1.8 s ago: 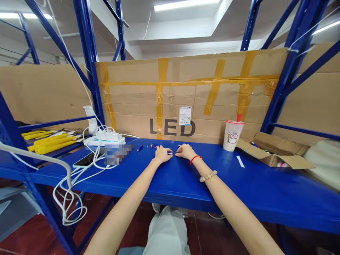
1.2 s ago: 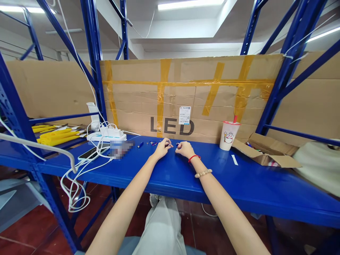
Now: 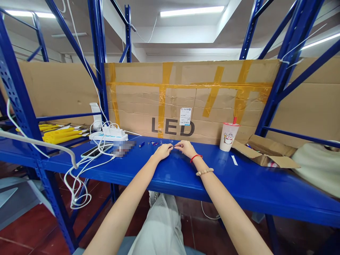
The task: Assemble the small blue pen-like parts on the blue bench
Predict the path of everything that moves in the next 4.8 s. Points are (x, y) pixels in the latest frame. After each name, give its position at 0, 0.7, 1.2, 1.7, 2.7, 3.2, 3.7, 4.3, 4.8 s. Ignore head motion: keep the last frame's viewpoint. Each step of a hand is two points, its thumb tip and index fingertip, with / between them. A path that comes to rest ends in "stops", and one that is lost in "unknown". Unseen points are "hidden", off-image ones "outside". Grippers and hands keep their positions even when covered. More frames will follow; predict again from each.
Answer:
left hand: (172, 148)/(174, 149) (173, 146)/(174, 149) (174, 147)/(176, 147) (177, 147)/(179, 147) (174, 142)/(178, 142) (176, 147)/(178, 150) (176, 148)/(178, 148) (173, 144)/(175, 144) (176, 147)/(178, 147)
right hand: (175, 148)/(174, 148) (173, 144)/(174, 145) (175, 145)/(176, 146) (176, 146)/(178, 149) (176, 142)/(176, 140) (175, 147)/(177, 147) (175, 147)/(178, 148) (175, 144)/(175, 142) (176, 147)/(178, 146)

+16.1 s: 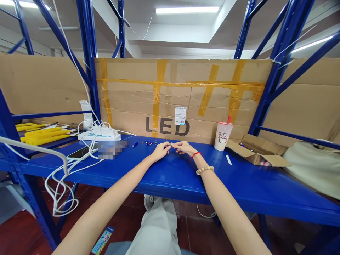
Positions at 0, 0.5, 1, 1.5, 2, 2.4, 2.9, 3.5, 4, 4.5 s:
right hand: (169, 145)/(171, 148) (169, 145)/(169, 144) (169, 146)/(168, 142) (169, 148)/(169, 145) (170, 151)/(171, 149) (168, 152)/(170, 151) (170, 148)/(171, 149) (170, 144)/(170, 143) (170, 148)/(171, 146) (170, 150)/(172, 149)

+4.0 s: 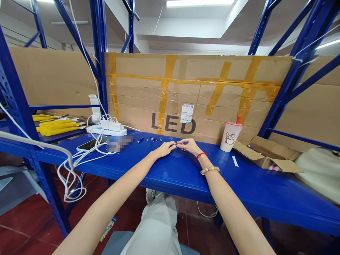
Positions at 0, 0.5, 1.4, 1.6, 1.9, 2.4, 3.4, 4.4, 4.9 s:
right hand: (176, 146)/(176, 144) (176, 148)/(177, 147) (175, 144)/(178, 146) (174, 143)/(179, 147) (173, 142)/(179, 146) (176, 140)/(176, 140) (175, 143)/(176, 145) (176, 149)/(177, 148) (175, 153)/(178, 153)

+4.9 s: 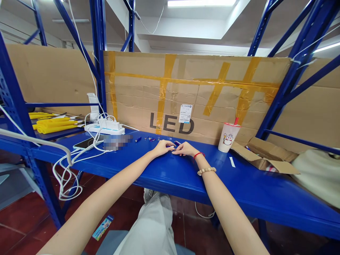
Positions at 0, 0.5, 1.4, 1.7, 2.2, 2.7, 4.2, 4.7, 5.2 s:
small blue pen-like barrel: (172, 147) (168, 144) (165, 143) (166, 143) (167, 145) (167, 146) (169, 144) stops
tiny metal pen part: hidden (171, 150) (172, 149) (173, 150) (173, 150) (171, 145) (172, 142) hidden hidden
left hand: (174, 150)/(176, 148) (170, 143)/(171, 144) (170, 145)/(168, 143) (168, 146)/(168, 143) (168, 147)/(168, 149) (167, 147)/(168, 150) (172, 149)/(171, 146) (171, 143)/(171, 143) (171, 142)/(172, 142)
right hand: (172, 153)/(175, 152) (170, 152)/(171, 150) (173, 152)/(171, 149) (172, 152)/(171, 149) (172, 151)/(173, 150) (171, 146)/(171, 143) (170, 142)/(171, 141) stops

